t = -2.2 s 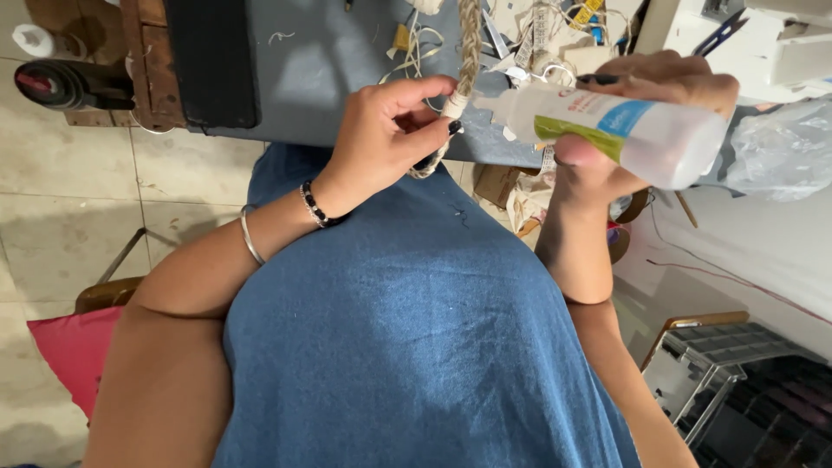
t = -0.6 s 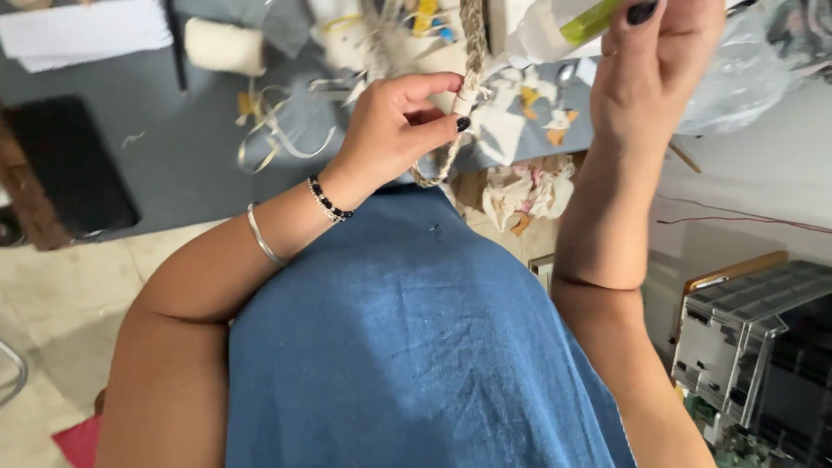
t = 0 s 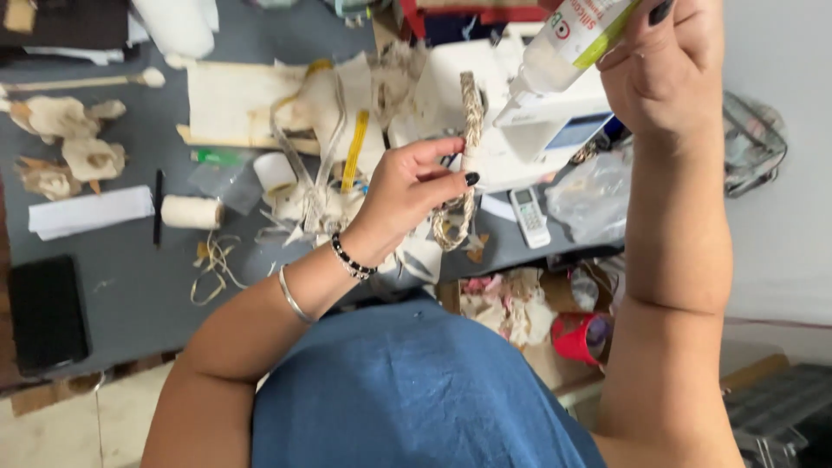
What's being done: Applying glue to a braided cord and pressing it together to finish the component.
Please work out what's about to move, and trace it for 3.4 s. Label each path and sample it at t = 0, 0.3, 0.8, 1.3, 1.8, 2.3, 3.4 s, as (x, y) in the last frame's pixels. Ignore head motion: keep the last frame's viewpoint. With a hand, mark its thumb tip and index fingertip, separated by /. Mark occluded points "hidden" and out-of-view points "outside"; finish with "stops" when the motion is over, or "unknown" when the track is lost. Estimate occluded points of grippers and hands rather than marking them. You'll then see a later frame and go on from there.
clear silicone glue bottle: (580, 31) outside outside outside outside outside (553, 94)
left hand: (470, 181)/(468, 143) (478, 172)/(471, 126) (475, 182)/(466, 136) (475, 185)/(467, 140) (476, 185)/(467, 140) (475, 185)/(467, 141) (461, 188)/(456, 148)
right hand: (654, 0)/outside outside outside outside (732, 10)/outside (733, 16)/outside (571, 130)/(548, 75)

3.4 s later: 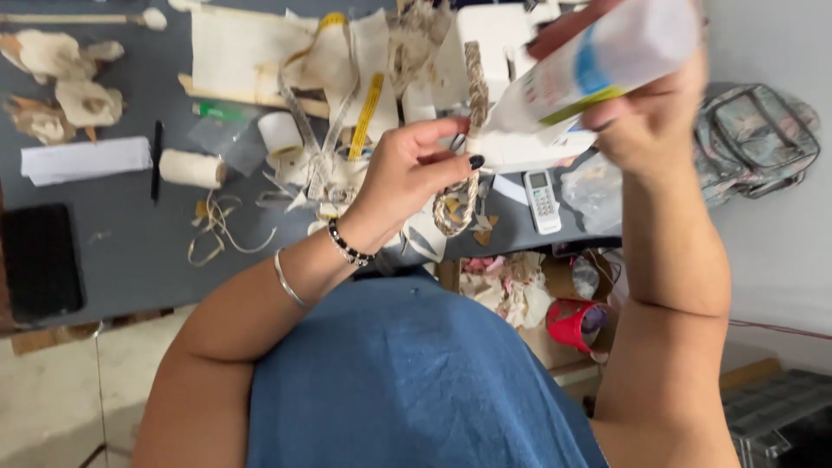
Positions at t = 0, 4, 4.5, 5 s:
braided beige cord with two loops: (474, 140) (444, 151) (437, 166) (454, 174)
clear silicone glue bottle: (591, 68) hidden hidden (565, 142)
left hand: (474, 166)/(472, 122) (446, 185)/(441, 149) (436, 182)/(430, 151) (453, 191)/(453, 160)
right hand: (608, 111)/(587, 45) (630, 185)/(647, 153) (656, 165)/(646, 135) (612, 151)/(571, 116)

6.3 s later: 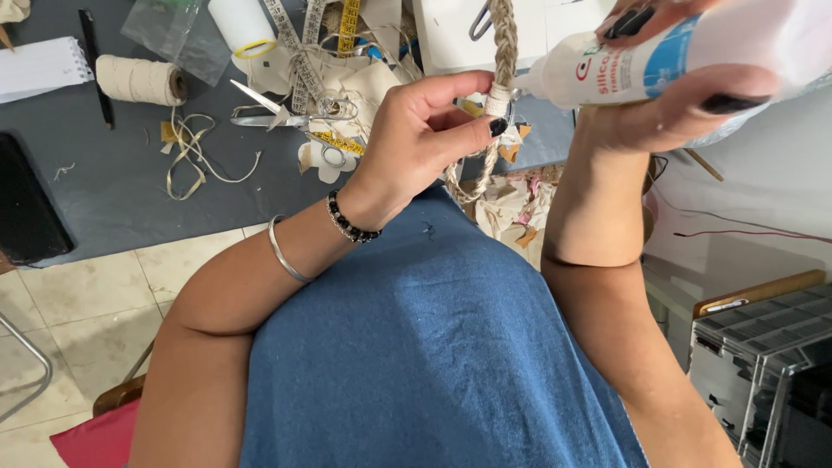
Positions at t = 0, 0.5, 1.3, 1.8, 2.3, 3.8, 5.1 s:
braided beige cord with two loops: (498, 101) (499, 101) (495, 102) (498, 103) (495, 97) (477, 83) (448, 75)
clear silicone glue bottle: (670, 57) (688, 59) (664, 68) (654, 77) hidden (547, 122) (467, 172)
left hand: (494, 126)/(494, 82) (496, 126)/(495, 82) (493, 127)/(494, 84) (495, 127)/(500, 84) (492, 125)/(491, 74) (475, 113)/(469, 60) (455, 76)/(451, 41)
right hand: (736, 83)/(666, 6) (796, 86)/(653, 39) (694, 95)/(705, 72) (688, 102)/(647, 41) unknown

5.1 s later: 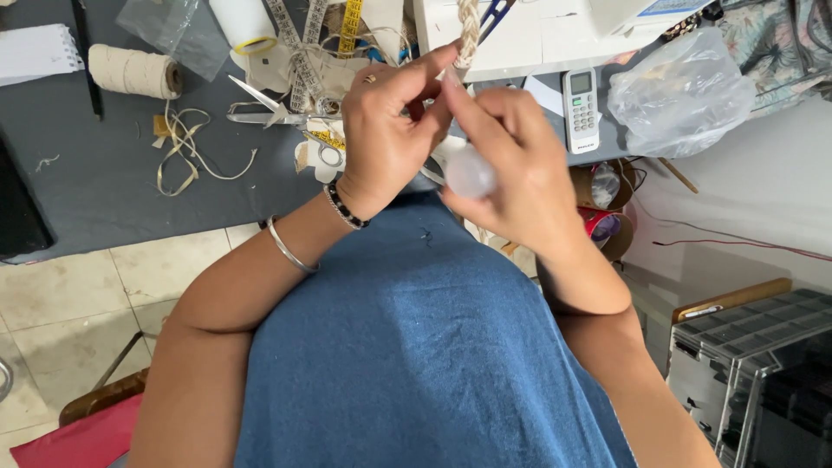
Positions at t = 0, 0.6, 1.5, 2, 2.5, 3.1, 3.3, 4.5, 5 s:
braided beige cord with two loops: (451, 78) (454, 78) (465, 91) (466, 93) (461, 92) (453, 86) (447, 97) (430, 103) (419, 99)
clear silicone glue bottle: (468, 173) (490, 145) (516, 147) (507, 153) (514, 147) (551, 126) (519, 125) (481, 101) (462, 93)
left hand: (457, 80)/(455, 46) (451, 96)/(450, 53) (461, 110)/(462, 69) (461, 110)/(472, 77) (458, 109)/(456, 71) (448, 117)/(447, 65) (444, 130)/(456, 84) (387, 111)/(396, 89) (390, 97)/(382, 67)
right hand: (430, 171)/(457, 84) (473, 135)/(473, 71) (492, 139)/(481, 77) (482, 163)/(465, 88) (504, 133)/(473, 83) (498, 116)/(520, 106) (482, 94)/(494, 90) (439, 113)/(458, 62) (435, 96)/(440, 51)

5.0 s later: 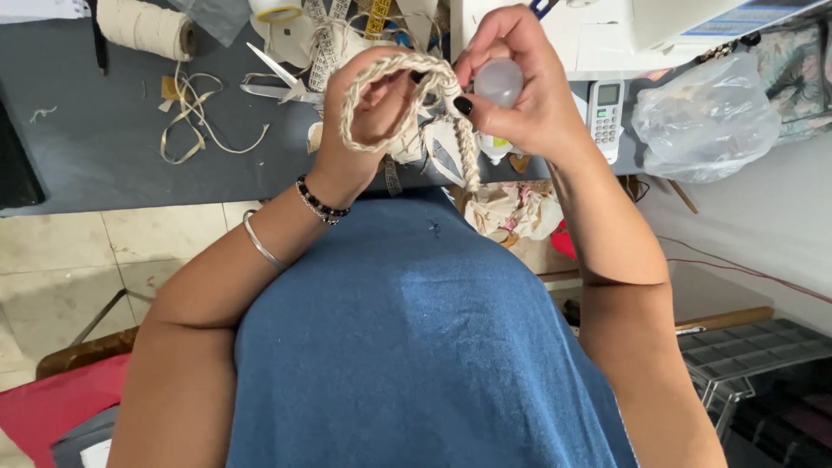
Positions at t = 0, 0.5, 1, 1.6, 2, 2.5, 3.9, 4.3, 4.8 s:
braided beige cord with two loops: (450, 96) (427, 70) (427, 82) (409, 139) (404, 146) (404, 145) (407, 135) (409, 144) (429, 148)
clear silicone glue bottle: (497, 96) (474, 106) (468, 91) (438, 142) (455, 122) hidden (448, 152) (440, 162) hidden
left hand: (419, 90)/(415, 57) (400, 75)/(405, 63) (409, 77)/(414, 75) (386, 127)/(387, 133) (385, 147)/(393, 143) (394, 146)/(404, 136) (401, 142)/(403, 118) (405, 155)/(397, 126) (412, 171)/(422, 134)
right hand: (468, 96)/(480, 49) (446, 77)/(437, 45) (442, 83)/(437, 70) (414, 141)/(408, 121) (416, 135)/(409, 119) (406, 146)/(415, 138) (414, 136)/(416, 119) (412, 139)/(421, 140) (425, 167)/(422, 171)

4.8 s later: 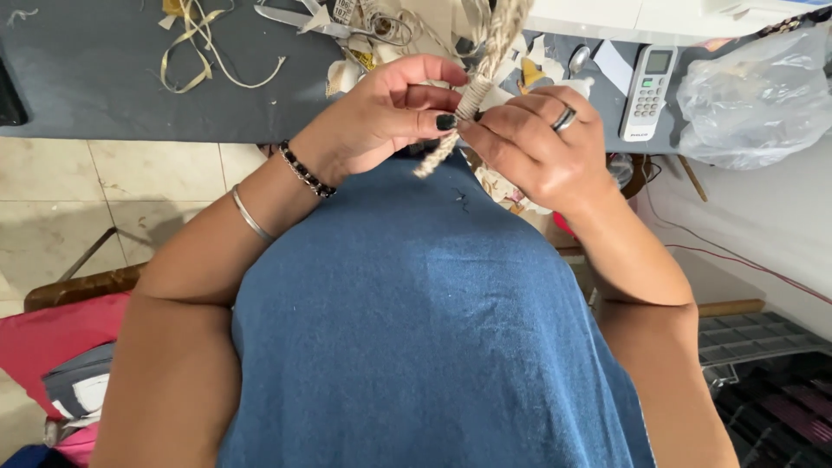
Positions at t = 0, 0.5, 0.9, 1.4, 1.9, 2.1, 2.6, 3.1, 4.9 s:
braided beige cord with two loops: (473, 99) (466, 104) (457, 102) (452, 101) (447, 115) (458, 141) (363, 176) outside outside
clear silicone glue bottle: hidden hidden hidden hidden (784, 90) (826, 137) outside hidden hidden
left hand: (448, 124)/(463, 82) (466, 131)/(475, 88) (455, 124)/(445, 101) (453, 121)/(440, 60) (455, 127)/(461, 102) (458, 138)/(462, 135) (375, 164)/(356, 159) outside outside
right hand: (469, 119)/(465, 125) (479, 131)/(486, 123) (485, 114)/(487, 112) (490, 119)/(501, 104) outside outside outside unknown

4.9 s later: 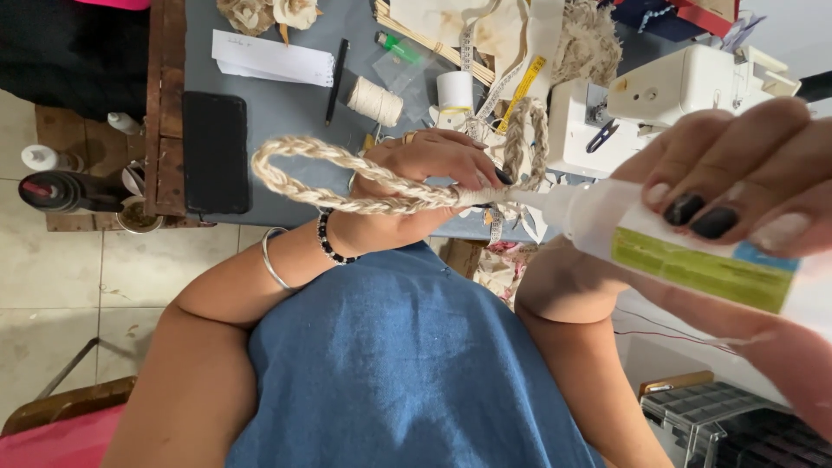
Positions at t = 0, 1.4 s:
clear silicone glue bottle: (709, 254) (695, 272)
left hand: (457, 191)/(482, 187) (479, 194)/(483, 176)
right hand: (816, 392)/(751, 252) (781, 427)/(746, 282)

